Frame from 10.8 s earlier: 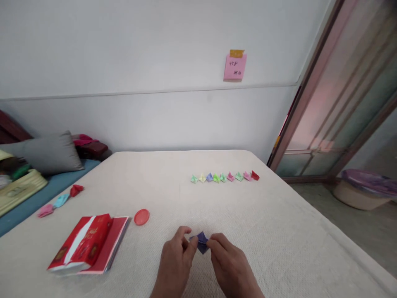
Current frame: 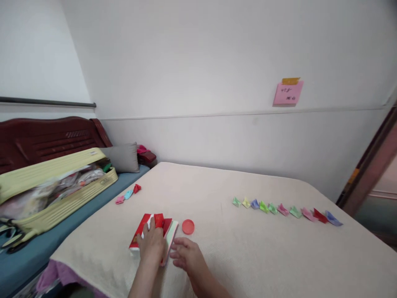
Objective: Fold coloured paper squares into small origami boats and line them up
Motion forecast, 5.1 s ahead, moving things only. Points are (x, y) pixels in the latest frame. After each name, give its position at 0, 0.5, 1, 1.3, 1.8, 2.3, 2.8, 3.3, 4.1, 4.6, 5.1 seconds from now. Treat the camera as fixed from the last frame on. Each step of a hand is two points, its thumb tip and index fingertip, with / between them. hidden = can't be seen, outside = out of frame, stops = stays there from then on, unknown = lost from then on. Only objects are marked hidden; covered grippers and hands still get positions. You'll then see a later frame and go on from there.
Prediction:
red paper square: (167, 226) (177, 232) (189, 238) (197, 242) (257, 262) (286, 265) (277, 269) (276, 269) (277, 269) (281, 283) (280, 282)
pink paper square: hidden hidden hidden (180, 229) (237, 217) stops
red tissue pack: (148, 231) (152, 226) (140, 221) (150, 228) (150, 233) stops
left hand: (157, 237)/(162, 235) (160, 233)/(150, 216) (148, 222)/(135, 210) (154, 235)/(149, 218) (191, 230)/(189, 220) (256, 245)/(265, 259) (249, 248)/(249, 258) (246, 249)/(245, 258) (246, 254)/(244, 257) (246, 254)/(249, 256) (246, 257)/(249, 253)

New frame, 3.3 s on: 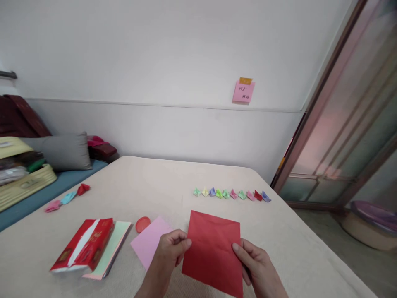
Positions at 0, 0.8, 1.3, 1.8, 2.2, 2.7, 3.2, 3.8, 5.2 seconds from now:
red paper square: (213, 252) (214, 252) (215, 264) (214, 264) (215, 265) (205, 276) (218, 253) (218, 255) (208, 239)
left hand: (190, 239)/(188, 248) (190, 244)/(187, 248) (190, 243)/(192, 245) (189, 247)/(192, 243) (196, 251)/(194, 233) (193, 269)/(204, 241) (200, 241)/(207, 238) (202, 261)/(201, 262) (196, 240)/(199, 238)
right hand: (232, 241)/(238, 260) (233, 241)/(231, 239) (235, 247)/(231, 250) (237, 252)/(234, 258) (238, 254)/(234, 258) (222, 266)/(211, 262) (226, 246)/(226, 251) (233, 246)/(236, 241) (220, 250)/(217, 236)

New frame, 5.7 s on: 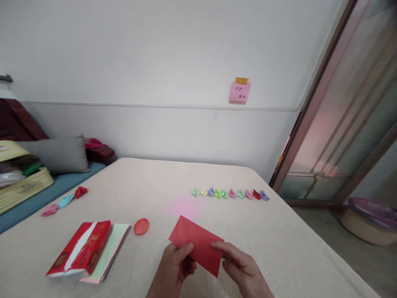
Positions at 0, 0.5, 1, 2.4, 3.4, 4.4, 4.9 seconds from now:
red paper square: (198, 244) (199, 241) (203, 246) (208, 254) (207, 249) (214, 257) (205, 258)
left hand: (194, 242)/(195, 247) (204, 248)/(209, 259) (211, 260)/(215, 273) (200, 242)/(204, 255) (199, 259)/(192, 230) (201, 263)/(200, 243) (207, 255)/(207, 254)
right hand: (220, 258)/(214, 244) (217, 249)/(219, 257) (218, 248)/(227, 261) (216, 247)/(214, 250) (214, 259)/(214, 238) (214, 255)/(213, 257) (205, 259)/(202, 252)

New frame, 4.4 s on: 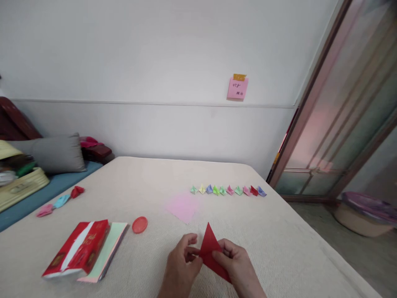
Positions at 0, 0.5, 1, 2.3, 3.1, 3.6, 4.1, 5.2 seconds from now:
red paper square: (212, 252) (204, 254) (201, 254) (203, 253) (206, 252) (207, 254) (207, 264) (209, 255)
left hand: (199, 259)/(198, 240) (205, 251)/(205, 250) (203, 250)/(198, 247) (202, 259)/(201, 249) (207, 270)/(202, 246) (203, 262)/(208, 255) (192, 261)/(201, 249) (206, 264)/(204, 260)
right hand: (212, 251)/(211, 253) (203, 255)/(200, 248) (200, 261)/(197, 249) (204, 256)/(200, 249) (206, 257)/(201, 243) (209, 258)/(201, 251) (219, 256)/(210, 254) (208, 254)/(210, 253)

